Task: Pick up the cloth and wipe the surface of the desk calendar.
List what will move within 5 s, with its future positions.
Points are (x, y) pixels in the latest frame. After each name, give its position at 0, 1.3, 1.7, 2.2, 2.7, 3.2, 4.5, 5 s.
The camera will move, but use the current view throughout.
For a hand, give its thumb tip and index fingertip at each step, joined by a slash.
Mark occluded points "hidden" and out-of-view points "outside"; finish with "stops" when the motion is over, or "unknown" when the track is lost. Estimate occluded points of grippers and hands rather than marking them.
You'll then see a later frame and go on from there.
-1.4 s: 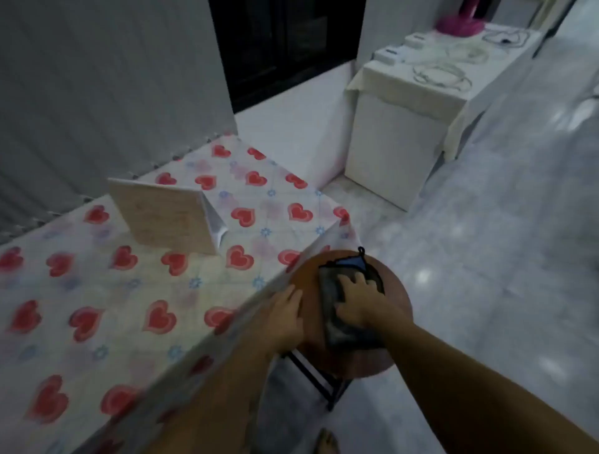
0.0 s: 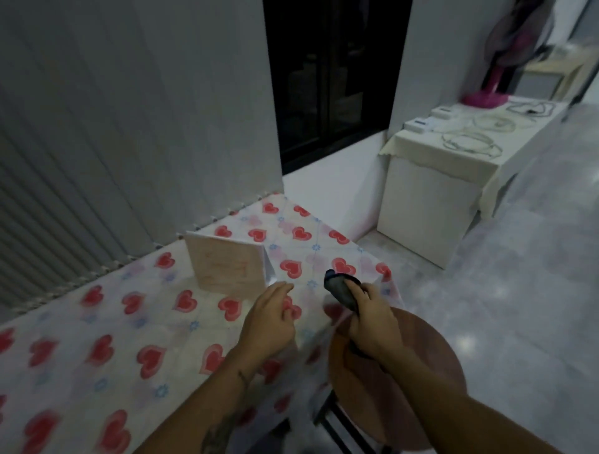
dark gray and blue cloth: (344, 294) (256, 234) (247, 236) (261, 252) (241, 246) (171, 257) (137, 250) (135, 254)
cream desk calendar: (229, 266) (225, 259) (215, 259) (229, 260) (214, 257) (142, 260) (128, 275) (107, 265)
left hand: (287, 307)/(292, 283) (201, 239)/(208, 229) (188, 228)/(185, 213) (187, 238)/(193, 224) (169, 232)/(169, 213) (106, 234)/(98, 214) (85, 243)/(80, 220) (67, 237)/(58, 217)
right hand: (349, 316)/(348, 280) (259, 257)/(261, 222) (249, 259)/(252, 224) (268, 275)/(251, 236) (245, 264)/(235, 228) (176, 275)/(168, 235) (135, 262)/(130, 226) (134, 269)/(130, 227)

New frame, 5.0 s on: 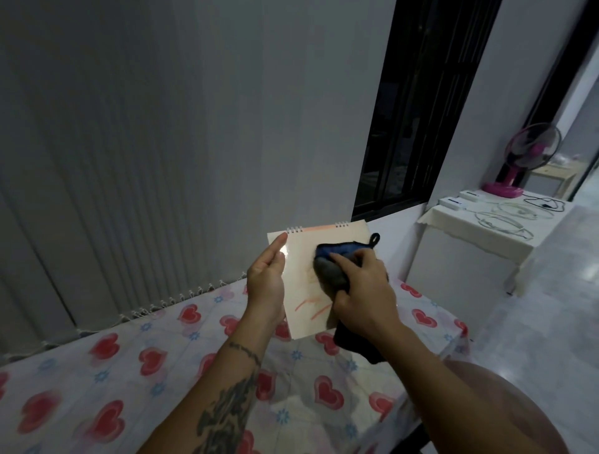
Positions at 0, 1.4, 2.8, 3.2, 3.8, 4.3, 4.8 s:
dark gray and blue cloth: (333, 273) (333, 255) (339, 292) (316, 309) (345, 270) (333, 272) (319, 313)
cream desk calendar: (314, 279) (320, 283) (314, 267) (325, 269) (326, 292) (321, 296) (330, 276)
left hand: (280, 252)/(291, 235) (296, 254)/(309, 233) (266, 247)/(273, 228) (275, 254)/(281, 235) (285, 258)/(300, 240) (292, 264)/(306, 245) (284, 254)/(297, 234)
right hand: (330, 286)/(333, 251) (331, 264)/(336, 228) (348, 306)/(333, 283) (322, 326)/(306, 302) (348, 282)/(349, 253) (336, 286)/(334, 252) (329, 332)/(312, 306)

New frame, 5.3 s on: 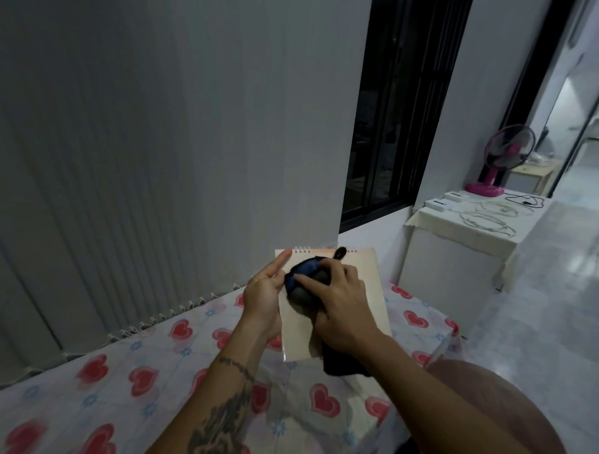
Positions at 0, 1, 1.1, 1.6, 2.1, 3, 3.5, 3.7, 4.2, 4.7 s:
dark gray and blue cloth: (304, 288) (320, 318) (336, 307) (339, 275) (320, 284) (310, 323) (356, 300) (355, 284) (347, 290) (323, 289)
cream desk calendar: (328, 300) (319, 286) (314, 286) (322, 299) (319, 307) (310, 276) (308, 301) (309, 304) (307, 312) (305, 313)
left hand: (279, 273)/(293, 252) (267, 268)/(275, 248) (264, 269)/(276, 249) (286, 267)/(292, 251) (289, 268)/(301, 254) (252, 260)/(265, 245) (253, 272)/(267, 258) (257, 276)/(270, 263) (258, 278)/(270, 264) (275, 275)/(289, 260)
right hand: (309, 305)/(298, 272) (337, 341)/(312, 318) (346, 323)/(331, 298) (343, 296)/(342, 260) (322, 301)/(318, 269) (320, 348)/(303, 318) (364, 314)/(355, 287) (361, 299)/(354, 270) (349, 304)/(343, 277) (322, 308)/(320, 276)

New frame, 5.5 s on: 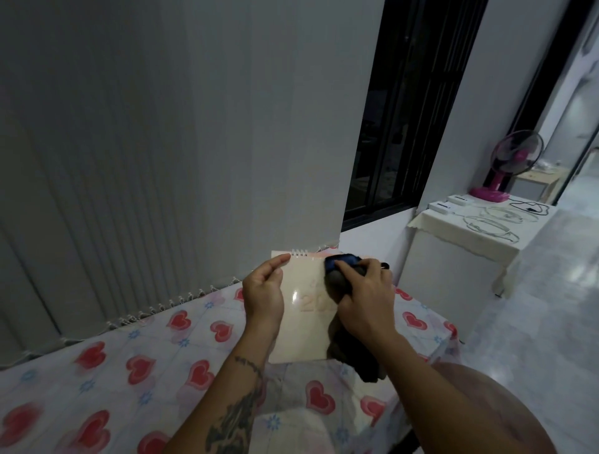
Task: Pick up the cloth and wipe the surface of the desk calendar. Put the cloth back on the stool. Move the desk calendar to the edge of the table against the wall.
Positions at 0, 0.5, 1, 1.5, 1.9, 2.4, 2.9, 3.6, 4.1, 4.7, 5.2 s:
dark gray and blue cloth: (339, 279) (306, 329) (302, 343) (342, 293) (318, 301) (345, 404) (353, 421) (463, 407) (483, 445) (478, 437) (482, 426)
cream desk calendar: (314, 307) (325, 286) (321, 284) (315, 294) (305, 308) (288, 376) (289, 391) (300, 386) stops
left hand: (275, 268)/(289, 256) (273, 263)/(285, 249) (269, 266)/(281, 250) (269, 263)/(283, 249) (272, 276)/(284, 263) (252, 355)/(257, 340) (243, 372)/(248, 356) (458, 380)/(458, 362) (467, 405)/(453, 384) (477, 402)/(464, 377) (436, 379)/(435, 375)
right hand: (344, 292)/(340, 259) (320, 360)/(296, 321) (316, 370)/(294, 334) (347, 305)/(341, 275) (321, 314)/(316, 282) (347, 381)/(340, 343) (357, 393)/(353, 357) (470, 395)/(476, 363) (526, 453)/(519, 422) (493, 418)/(492, 399) (500, 392)/(498, 383)

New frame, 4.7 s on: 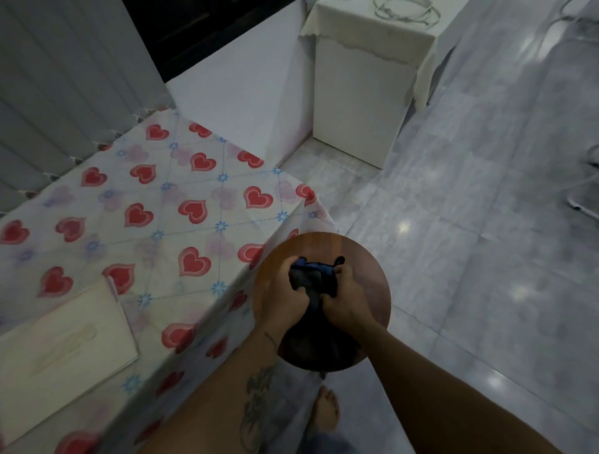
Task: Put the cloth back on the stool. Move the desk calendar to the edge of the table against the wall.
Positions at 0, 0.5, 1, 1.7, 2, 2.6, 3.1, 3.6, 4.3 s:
dark gray and blue cloth: (315, 309) (315, 303) (309, 283) (309, 283) (309, 283) hidden hidden hidden hidden
cream desk calendar: (62, 356) (62, 356) (62, 356) (49, 360) outside outside outside outside outside
left hand: (303, 289)/(298, 259) (251, 281)/(258, 272) (32, 338)/(40, 316) outside outside outside outside outside outside
right hand: (323, 296)/(328, 273) (325, 273)/(328, 261) (132, 295)/(132, 277) (80, 310)/(84, 288) (47, 290)/(52, 262) outside outside outside outside

